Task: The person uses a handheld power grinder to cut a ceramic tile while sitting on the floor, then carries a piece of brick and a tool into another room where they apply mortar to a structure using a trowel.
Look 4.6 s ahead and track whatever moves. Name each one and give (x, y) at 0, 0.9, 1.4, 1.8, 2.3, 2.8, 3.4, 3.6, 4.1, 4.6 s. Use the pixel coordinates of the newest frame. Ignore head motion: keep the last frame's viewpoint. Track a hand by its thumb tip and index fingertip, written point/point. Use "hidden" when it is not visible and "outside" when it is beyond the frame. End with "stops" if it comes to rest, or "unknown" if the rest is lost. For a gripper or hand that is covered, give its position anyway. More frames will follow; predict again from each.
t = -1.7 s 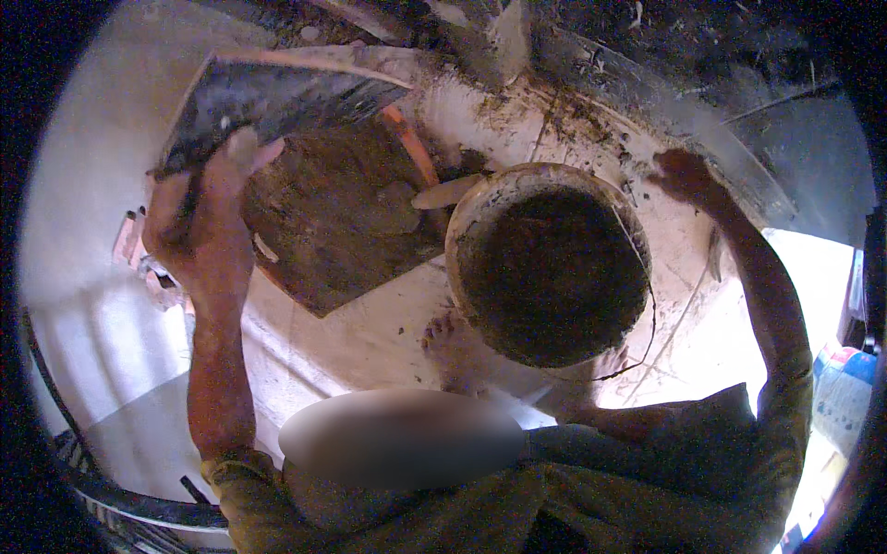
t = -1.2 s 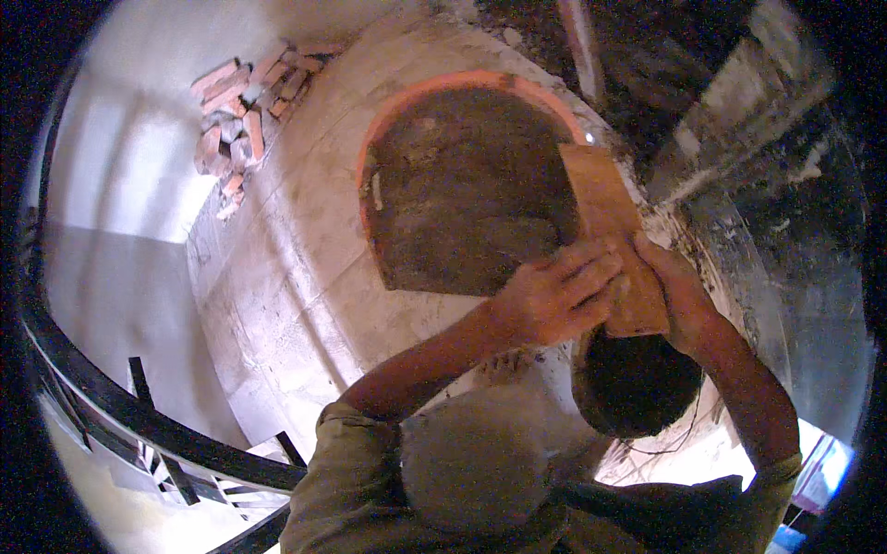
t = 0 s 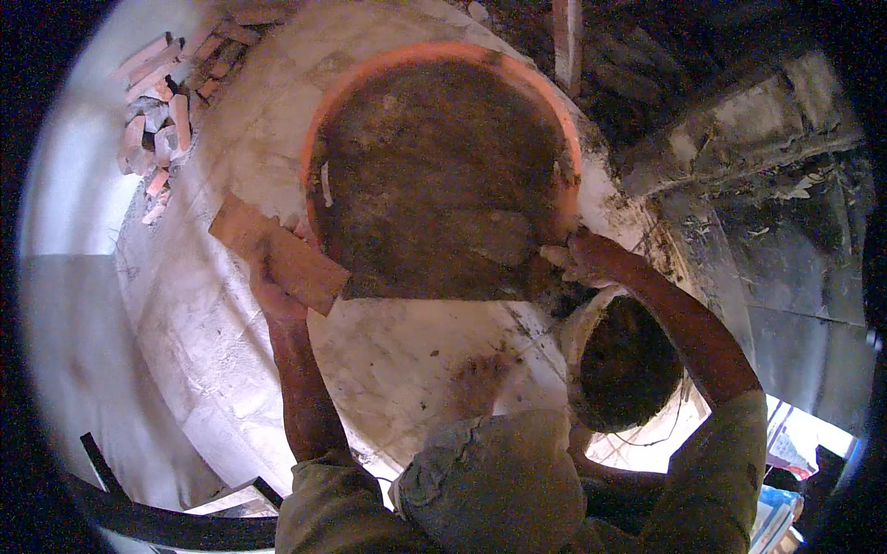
ceramic tile strip with terracotta back: (280, 255) (307, 272) (314, 277) (300, 277) (365, 245) (409, 244) (420, 244) (415, 243) (407, 234) (440, 176)
trowel with wooden handle: (516, 244) (489, 205) (438, 204) (444, 200) (496, 203) (534, 221) (552, 222) (546, 227) (597, 232) (630, 231)
left hand: (259, 246)/(288, 218) (286, 269)/(306, 253) (300, 275)/(319, 258) (291, 277)/(308, 256) (354, 239)/(361, 224) (401, 239)/(407, 225) (402, 238)/(413, 226) (398, 237)/(419, 230) (384, 227)/(405, 220) (421, 165)/(436, 165)
right hand: (551, 266)/(564, 258) (511, 249)/(496, 229) (447, 257)/(451, 231) (465, 252)/(475, 236) (546, 265)/(550, 247) (598, 292)/(596, 274) (613, 301)/(619, 274) (610, 311)/(618, 279) (632, 333)/(627, 318) (621, 243)/(617, 248)

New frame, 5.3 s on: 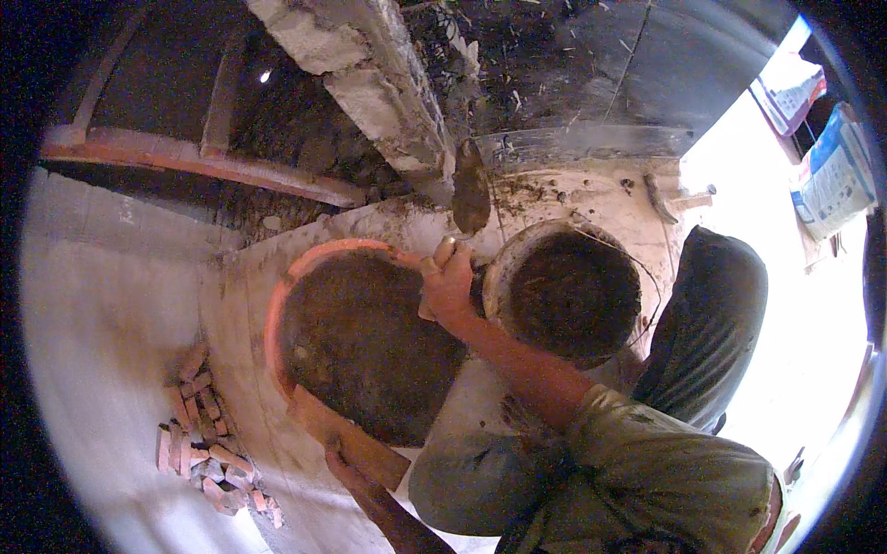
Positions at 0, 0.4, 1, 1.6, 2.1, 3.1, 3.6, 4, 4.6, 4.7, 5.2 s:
ceramic tile strip with terracotta back: (349, 438) (356, 443) (365, 429) (366, 440) (352, 451) (365, 432) (367, 461) (375, 477) stops
trowel with wooden handle: (470, 211) (448, 205) (473, 217) (454, 215) (439, 207) (454, 245) (403, 301) (394, 324) (362, 334) (361, 345) (357, 343)
left hand: (333, 444)/(340, 429) (341, 451)/(348, 438) (380, 453)/(355, 437) (358, 448)/(360, 438) (398, 484)/(404, 498) (361, 443)/(368, 436) (352, 465)/(361, 453) (362, 482)/(368, 467) (371, 486)/(375, 470) stops
right hand: (420, 257)/(443, 256) (400, 245)/(421, 238) (431, 269)/(452, 261) (401, 254)/(436, 235) (393, 256)/(414, 238) (413, 306)/(426, 288) (426, 370)/(423, 346) (424, 362)/(418, 354) (391, 367)/(391, 363) (396, 372)/(393, 368) (376, 371)/(379, 366)

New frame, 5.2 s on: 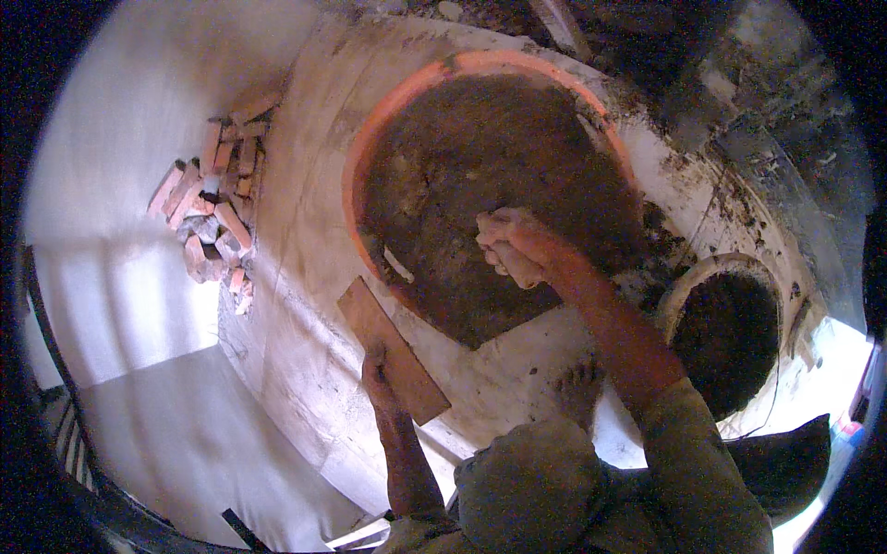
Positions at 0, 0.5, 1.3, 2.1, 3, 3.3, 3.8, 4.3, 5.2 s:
ceramic tile strip with terracotta back: (394, 350) (368, 348) (371, 331) (356, 330) (360, 325) (364, 316) (375, 321) (396, 336) (386, 338)
trowel with wooden handle: (481, 194) (542, 200) (683, 196) (692, 172) (703, 153) (708, 148) (705, 170) (648, 215) (499, 188)
left hand: (377, 351)/(392, 336) (348, 362)/(356, 341) (352, 321)/(370, 323) (336, 324)/(360, 324) (347, 324)/(368, 323) (354, 318)/(373, 317) (361, 318)/(378, 316) (372, 337)/(394, 326) (368, 338)/(388, 326)
right hand: (481, 241)/(485, 237) (501, 284)/(519, 264) (616, 195)/(640, 201) (623, 153)/(653, 170) (629, 144)/(661, 155) (628, 136)/(666, 149) (615, 182)/(660, 191) (577, 280)/(611, 264) (473, 234)/(490, 231)

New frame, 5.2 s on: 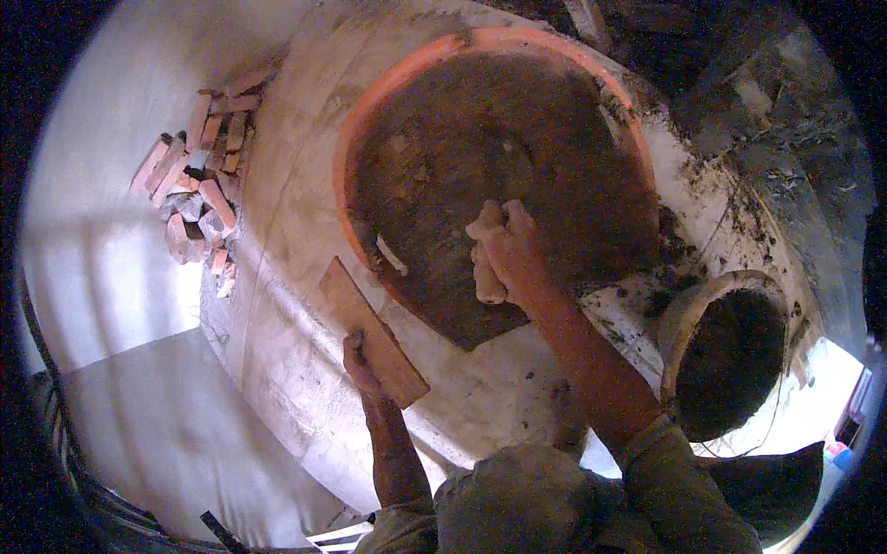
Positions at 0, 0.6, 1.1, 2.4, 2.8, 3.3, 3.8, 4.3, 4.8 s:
ceramic tile strip with terracotta back: (373, 332) (386, 313) (379, 312) (370, 319) (363, 319) (358, 301) (354, 307) stops
trowel with wooden handle: (506, 177) (480, 185) (499, 186) (467, 236) (521, 228) (681, 220) (693, 188) (703, 212) (708, 180)
left hand: (353, 332)/(376, 319) (364, 317)/(381, 301) (362, 316)/(379, 296) (349, 319)/(373, 310) (351, 319)/(365, 310) (342, 286)/(350, 276) (335, 298)/(349, 287) stops
right hand: (475, 225)/(493, 223) (468, 244)/(479, 232) (488, 237)/(497, 233) (477, 268)/(481, 281) (525, 302)/(518, 291) (603, 235)/(623, 235) (628, 173)/(653, 183) (631, 199)/(652, 210) (648, 171)/(666, 181)

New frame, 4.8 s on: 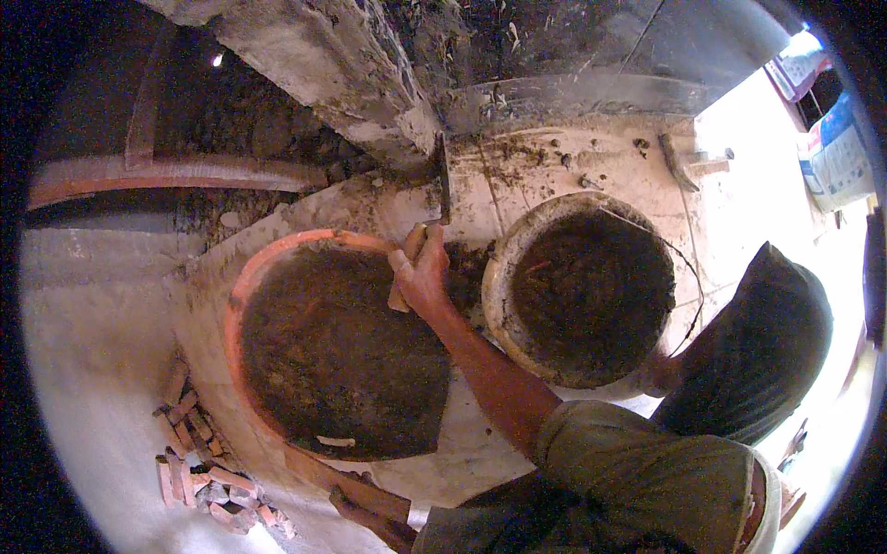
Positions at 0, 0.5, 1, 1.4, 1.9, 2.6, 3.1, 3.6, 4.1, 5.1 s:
ceramic tile strip with terracotta back: (349, 486) (356, 488) (360, 480) (365, 476) (350, 471) (362, 412) (373, 383) (397, 376) (405, 375) (369, 358)
trowel with wooden handle: (443, 197) (414, 192) (428, 238) (435, 197) (438, 253) (423, 291) (606, 256) (599, 239) (614, 285) (580, 270)
left hand: (330, 492)/(339, 476) (338, 488)/(347, 474) (344, 485)/(353, 470) (342, 489)/(350, 474) (338, 479)/(338, 468) (344, 427)/(344, 406) (375, 399)/(378, 376) (377, 392)/(386, 362) (376, 393)/(396, 358) (330, 378)/(356, 317)
right hand: (398, 251)/(419, 238) (354, 271)/(386, 236) (385, 314)/(411, 291) (375, 268)/(395, 253) (389, 329)/(414, 307) (519, 384)/(487, 333) (716, 280)/(691, 255) (670, 266)/(650, 254) (671, 302)/(672, 293) (700, 283)/(686, 268)

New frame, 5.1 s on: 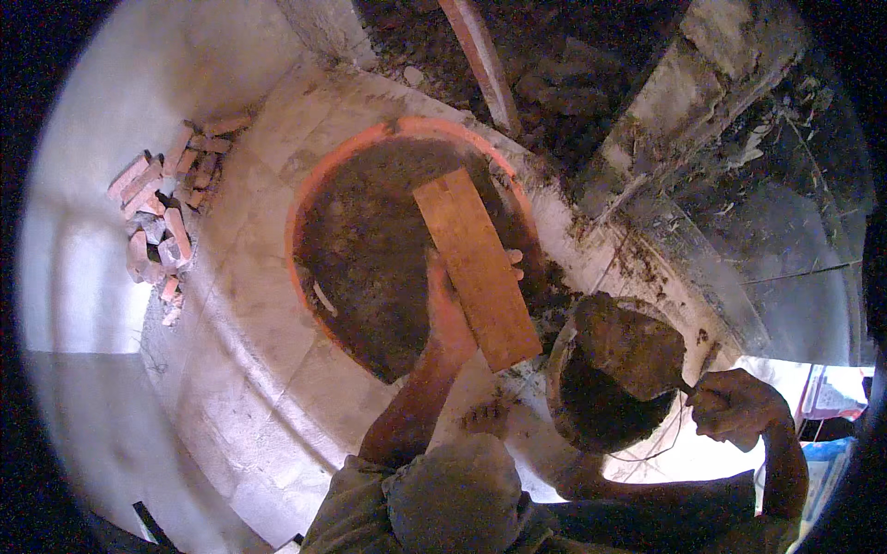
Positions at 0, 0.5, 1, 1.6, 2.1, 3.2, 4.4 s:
ceramic tile strip with terracotta back: (477, 270) (498, 262) (486, 260) (468, 273) (469, 278) (390, 287) (418, 306)
trowel with wooden handle: (646, 357) (559, 264) (549, 257) (546, 204) (576, 238) (701, 319) (636, 390)
left hand: (433, 251)/(499, 237) (456, 263)/(497, 246) (453, 261)/(497, 244) (417, 249)/(454, 239) (413, 255)/(444, 241) (374, 263)/(371, 238) (392, 292)/(377, 264)
right hand: (703, 421)/(697, 410) (587, 365)/(604, 341) (565, 367)/(574, 320) (582, 294)/(590, 261) (607, 295)/(616, 275) (732, 377)/(730, 352) (662, 430)/(667, 428)

